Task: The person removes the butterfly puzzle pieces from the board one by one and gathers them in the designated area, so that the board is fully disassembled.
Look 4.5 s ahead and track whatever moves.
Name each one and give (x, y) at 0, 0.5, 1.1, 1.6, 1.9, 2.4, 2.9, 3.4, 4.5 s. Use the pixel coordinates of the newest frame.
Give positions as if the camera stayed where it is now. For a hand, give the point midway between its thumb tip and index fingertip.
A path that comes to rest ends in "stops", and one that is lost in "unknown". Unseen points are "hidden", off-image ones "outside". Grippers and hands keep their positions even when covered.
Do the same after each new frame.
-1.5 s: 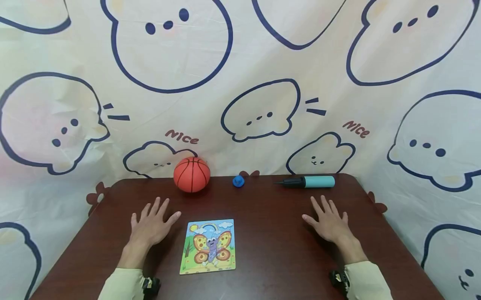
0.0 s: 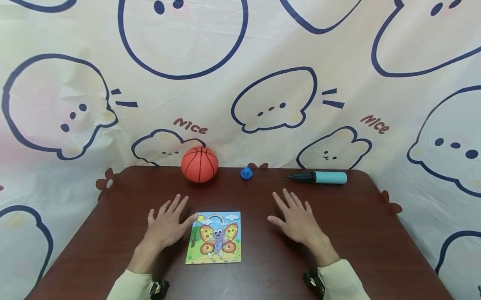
left hand: (187, 207) (194, 218) (196, 230) stops

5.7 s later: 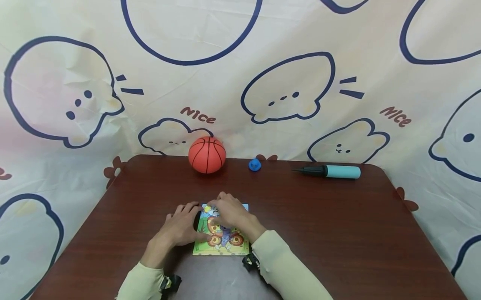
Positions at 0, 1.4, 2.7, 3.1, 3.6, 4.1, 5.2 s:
sun corner puzzle piece: (213, 212) (235, 211) (263, 212) stops
right hand: (204, 214) (232, 214) (259, 212) (253, 208) (237, 212) (228, 215) (216, 216)

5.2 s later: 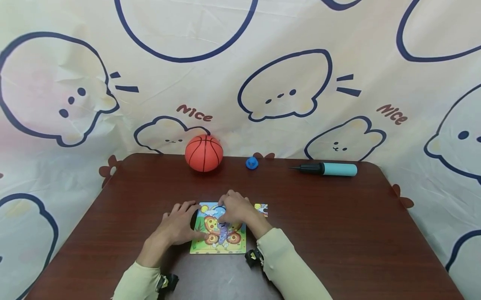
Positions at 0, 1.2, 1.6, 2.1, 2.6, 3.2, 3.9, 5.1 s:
rainbow puzzle piece: (220, 209) (219, 209) (220, 209) (223, 209) (223, 209) (235, 206) (258, 207) (281, 212)
right hand: (213, 214) (208, 216) (209, 216) (214, 213) (217, 212) (229, 207) (254, 207) (277, 210)

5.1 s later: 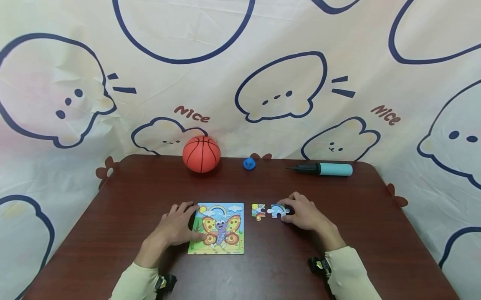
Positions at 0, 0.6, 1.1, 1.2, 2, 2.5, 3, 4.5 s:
right hand: (274, 210) (273, 209) (256, 209) (252, 209) (228, 216) (224, 218) (224, 219) (232, 209)

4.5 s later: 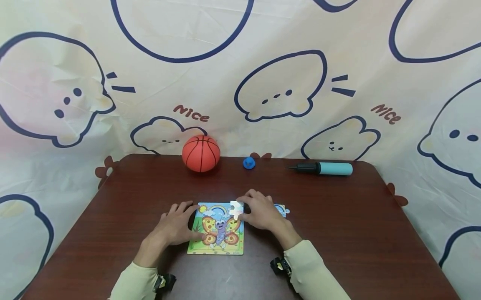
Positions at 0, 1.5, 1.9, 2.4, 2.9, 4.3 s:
cloud corner puzzle piece: (237, 209) (298, 210) (300, 212) stops
right hand: (232, 209) (293, 210) (296, 212) (273, 210) (237, 215) (203, 225)

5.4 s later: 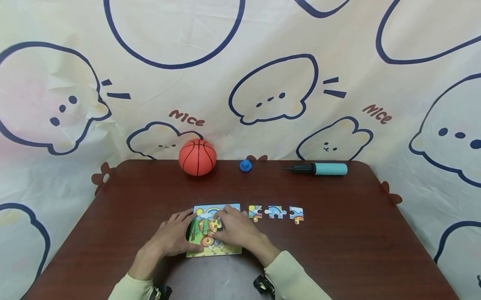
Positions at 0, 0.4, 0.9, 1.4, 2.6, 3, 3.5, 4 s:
tree and wing puzzle piece: (210, 225) (227, 228) (244, 230) (255, 231) hidden (260, 227) stops
right hand: (209, 228) (225, 231) (242, 231) (253, 231) (219, 229) (215, 228) stops

